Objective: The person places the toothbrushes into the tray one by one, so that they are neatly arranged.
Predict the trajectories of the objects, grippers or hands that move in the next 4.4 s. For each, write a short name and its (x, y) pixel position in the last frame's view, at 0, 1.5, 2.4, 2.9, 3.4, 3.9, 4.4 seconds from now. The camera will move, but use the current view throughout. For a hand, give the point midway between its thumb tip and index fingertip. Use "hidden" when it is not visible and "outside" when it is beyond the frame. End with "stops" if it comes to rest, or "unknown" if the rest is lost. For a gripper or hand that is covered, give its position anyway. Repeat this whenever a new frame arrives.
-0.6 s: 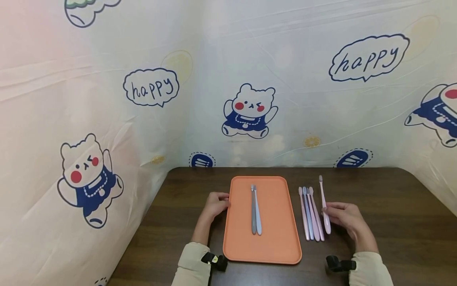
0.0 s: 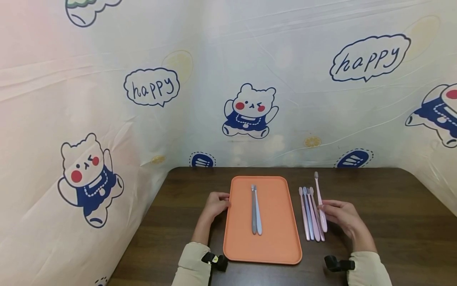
pale pink toothbrush with gray bristles: (321, 203) (305, 198) (295, 201) (292, 201) (287, 203) (283, 204) (279, 204)
right hand: (312, 206) (297, 201) (289, 203) (285, 203) (281, 205) (277, 206) (273, 207)

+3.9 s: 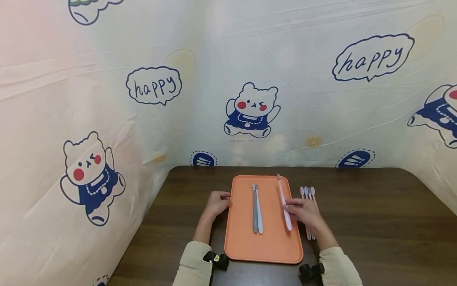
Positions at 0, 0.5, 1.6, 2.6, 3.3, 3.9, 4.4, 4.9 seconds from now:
pale pink toothbrush with gray bristles: (284, 203) (281, 204) (277, 207) (271, 209) (267, 209) stops
right hand: (278, 206) (275, 206) (271, 209) (265, 211) (261, 211) stops

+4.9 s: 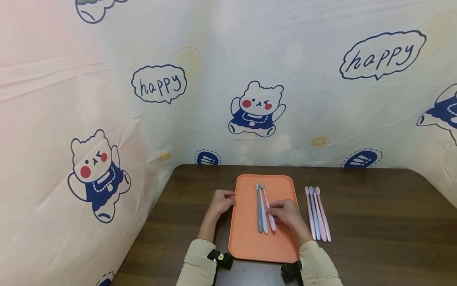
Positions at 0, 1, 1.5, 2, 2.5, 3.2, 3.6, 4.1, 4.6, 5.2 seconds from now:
right hand: (262, 210) (262, 212) (263, 210) (281, 205) (286, 204) (290, 204) (299, 202) (307, 202) (312, 203) (320, 211)

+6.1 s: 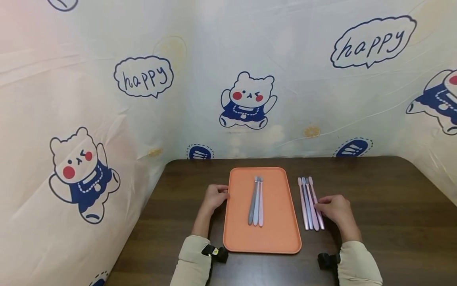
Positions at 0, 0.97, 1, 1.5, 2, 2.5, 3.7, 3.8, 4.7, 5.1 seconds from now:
glossy pink toothbrush with wide head: (316, 203) (320, 205) (320, 205) (319, 200) (316, 195) (307, 194) (291, 196) (290, 196) (284, 197) (280, 197)
right hand: (312, 205) (314, 205) (315, 205) (312, 202) (307, 196) (298, 195) (284, 197) (283, 197) (278, 198) (274, 198)

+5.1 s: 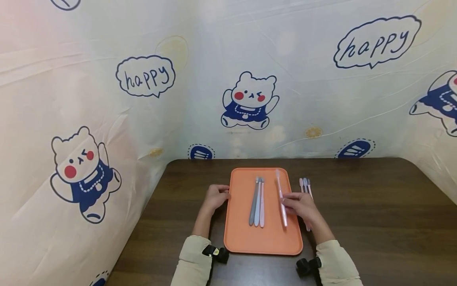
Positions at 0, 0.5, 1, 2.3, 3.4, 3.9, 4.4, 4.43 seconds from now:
glossy pink toothbrush with wide head: (281, 198) (279, 198) (275, 199) (271, 201) (267, 204) stops
right hand: (276, 199) (273, 199) (269, 198) (264, 201) (262, 203) (264, 203) stops

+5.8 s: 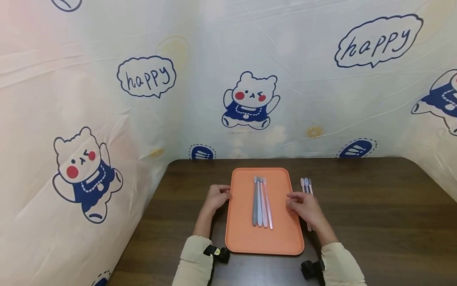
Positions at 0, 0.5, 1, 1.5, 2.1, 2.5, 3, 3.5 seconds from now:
pale pink toothbrush with gray bristles: (311, 190) (311, 190) (311, 190) (311, 190) (318, 206) stops
right hand: (281, 200) (295, 198) (307, 198) (311, 204) stops

